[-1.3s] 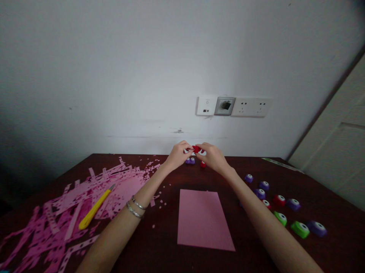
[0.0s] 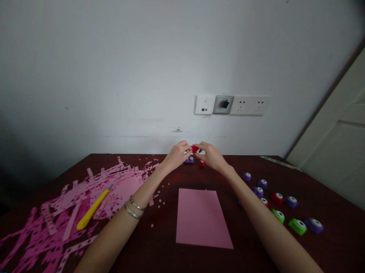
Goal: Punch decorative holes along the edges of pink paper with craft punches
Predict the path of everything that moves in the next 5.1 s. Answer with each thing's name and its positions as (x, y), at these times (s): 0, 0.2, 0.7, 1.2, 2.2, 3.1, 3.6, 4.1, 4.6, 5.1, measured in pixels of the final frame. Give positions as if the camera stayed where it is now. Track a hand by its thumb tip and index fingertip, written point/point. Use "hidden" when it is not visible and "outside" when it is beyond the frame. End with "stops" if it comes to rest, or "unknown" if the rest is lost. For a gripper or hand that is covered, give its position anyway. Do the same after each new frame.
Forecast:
red craft punch: (195, 149) (195, 150) (194, 150) (199, 150) (190, 160) (188, 164) stops
purple craft punch: hidden hidden (242, 201) (242, 201) hidden (242, 198) (227, 172) (214, 169) (196, 168) (195, 168)
left hand: (192, 151)/(194, 152) (192, 151)/(193, 154) (190, 152)/(191, 154) (168, 146)/(166, 150) (192, 165)/(192, 162) (188, 162)/(183, 154) (216, 178)/(219, 166) (206, 161)/(209, 158) (194, 151)/(199, 149) (251, 214)/(242, 191)
right hand: (196, 153)/(191, 149) (196, 154)/(191, 149) (195, 155)/(191, 152) (201, 154)/(196, 148) (194, 163)/(187, 158) (245, 207)/(240, 197) (232, 176)/(219, 166) (212, 174)/(209, 168) (196, 172)/(195, 165) (265, 203)/(261, 197)

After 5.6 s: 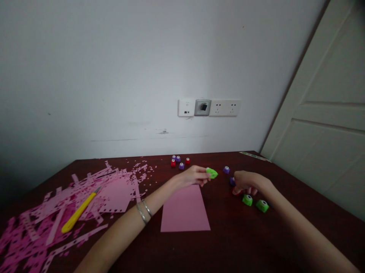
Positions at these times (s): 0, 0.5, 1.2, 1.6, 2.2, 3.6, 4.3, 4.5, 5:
green craft punch: (212, 174) (179, 159) (169, 169) (170, 171) hidden (171, 169) stops
red craft punch: hidden hidden (209, 167) (192, 166) (192, 166) (189, 168) (196, 167) (193, 170) (190, 165)
left hand: (212, 177)/(214, 179) (177, 161)/(183, 163) (171, 172)/(169, 171) (172, 175)/(171, 172) (186, 163)/(188, 163) (151, 152)/(152, 153) (132, 156)/(132, 153) (137, 158)/(136, 154) (152, 158)/(153, 158)
right hand: (236, 195)/(239, 190) (236, 194)/(236, 190) (215, 169)/(207, 165) (198, 166)/(191, 166) (195, 160)/(190, 171) (191, 165)/(190, 171) (205, 166)/(195, 169) (200, 169)/(191, 171) (190, 170)/(190, 165)

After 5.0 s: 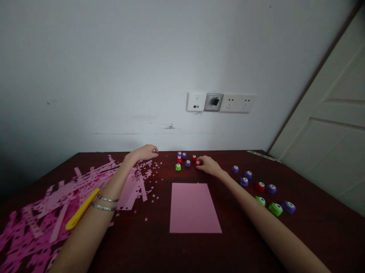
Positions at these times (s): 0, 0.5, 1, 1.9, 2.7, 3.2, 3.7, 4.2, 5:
purple craft punch: (235, 169) (233, 168) (221, 162) (207, 159) stops
purple craft punch: (244, 181) (244, 181) (244, 181) hidden (245, 172) (223, 166) (170, 142) (171, 156) (175, 157)
purple craft punch: (248, 174) (248, 174) (248, 174) (248, 174) (248, 174) (248, 176) (236, 150) (217, 161) (207, 164)
left hand: (158, 155)/(158, 154) (166, 152)/(168, 153) (179, 157)/(183, 157) (205, 177)/(209, 178) (244, 173)/(247, 176) (218, 165)/(224, 168) (174, 145)/(172, 142) (173, 158)/(171, 157) (184, 153)/(185, 148)
right hand: (197, 167)/(196, 162) (234, 171)/(232, 166) (223, 164)/(214, 159) (206, 162)/(203, 159) (248, 170)/(250, 169) (248, 179)/(251, 176) (239, 153)/(224, 151) (217, 165)/(213, 164) (232, 172)/(231, 168)

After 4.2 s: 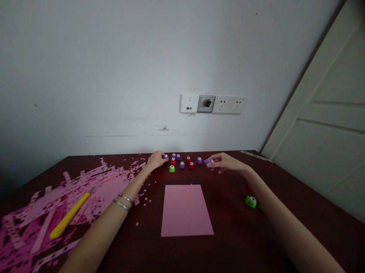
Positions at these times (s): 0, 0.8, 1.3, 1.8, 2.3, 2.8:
purple craft punch: (209, 162) (200, 165) stops
green craft punch: (250, 202) (250, 202) (252, 202) (212, 165) (200, 171) (184, 170)
red craft punch: (249, 189) (249, 189) (256, 188) (247, 171) (236, 173) hidden
left hand: (167, 160)/(165, 159) (177, 155)/(178, 150) (260, 215)/(253, 198) (210, 170)/(218, 163) (200, 177)/(205, 170) (184, 172)/(186, 170)
right hand: (209, 166)/(206, 165) (225, 172)/(224, 168) (255, 189)/(253, 187) (246, 170)/(231, 164) (237, 171)/(222, 166) unknown

